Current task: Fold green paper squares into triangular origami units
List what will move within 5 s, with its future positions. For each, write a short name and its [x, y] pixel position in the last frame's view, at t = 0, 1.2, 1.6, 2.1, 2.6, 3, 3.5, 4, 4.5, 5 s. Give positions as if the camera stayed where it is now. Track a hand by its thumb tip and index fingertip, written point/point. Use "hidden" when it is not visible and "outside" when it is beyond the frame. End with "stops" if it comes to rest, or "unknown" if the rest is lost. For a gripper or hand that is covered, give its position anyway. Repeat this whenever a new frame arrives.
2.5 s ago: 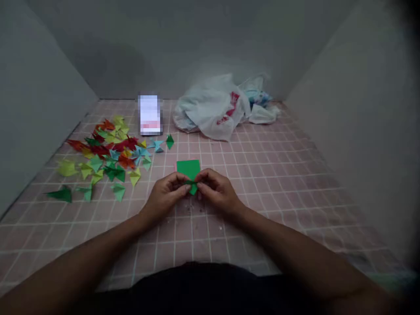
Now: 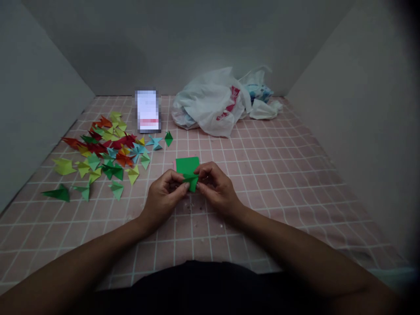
folded green origami paper: [192, 182] [191, 183] [193, 185] [193, 186] [193, 186] [192, 185] [192, 185] [191, 190] stops
left hand: [192, 186]/[183, 184] [191, 185]/[187, 185] [190, 185]/[187, 187] [188, 184]/[186, 188] [189, 186]/[187, 177] [189, 186]/[189, 180] [190, 185]/[192, 181] [191, 187]/[189, 185] stops
right hand: [197, 184]/[201, 181] [195, 185]/[198, 188] [196, 183]/[199, 188] [195, 183]/[199, 187] [196, 182]/[199, 185] [196, 183]/[199, 183] [196, 185]/[196, 184] [196, 188]/[195, 184] [198, 187]/[199, 187] [198, 185]/[198, 190]

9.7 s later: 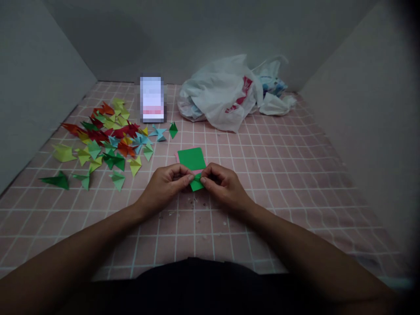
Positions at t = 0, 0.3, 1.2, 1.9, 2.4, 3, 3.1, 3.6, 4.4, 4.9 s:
left hand: [196, 177]/[192, 180] [197, 177]/[194, 179] [198, 179]/[195, 183] [198, 175]/[192, 178] [200, 179]/[197, 180] [195, 173]/[194, 177] [196, 174]/[194, 177] [197, 178]/[197, 172] [199, 180]/[199, 174] [199, 180]/[198, 176]
right hand: [201, 179]/[206, 183] [201, 179]/[206, 183] [198, 179]/[204, 183] [201, 176]/[206, 181] [200, 177]/[204, 182] [196, 184]/[194, 189] [196, 184]/[194, 190] [204, 178]/[206, 183] stops

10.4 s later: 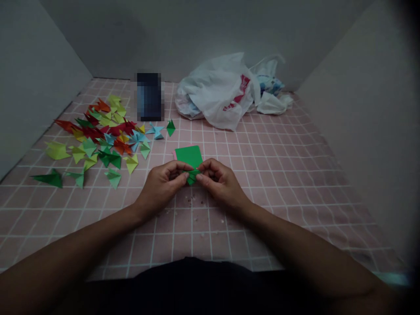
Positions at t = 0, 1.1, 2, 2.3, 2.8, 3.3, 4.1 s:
left hand: [192, 175]/[193, 171] [196, 180]/[194, 173] [189, 172]/[190, 169] [188, 172]/[187, 165] [188, 173]/[189, 165] [187, 171]/[187, 169] [185, 164]/[186, 172]
right hand: [194, 177]/[199, 174] [198, 175]/[197, 175] [201, 172]/[198, 176] [199, 175]/[196, 177] [199, 174]/[201, 180] [201, 174]/[203, 181] [203, 172]/[203, 178]

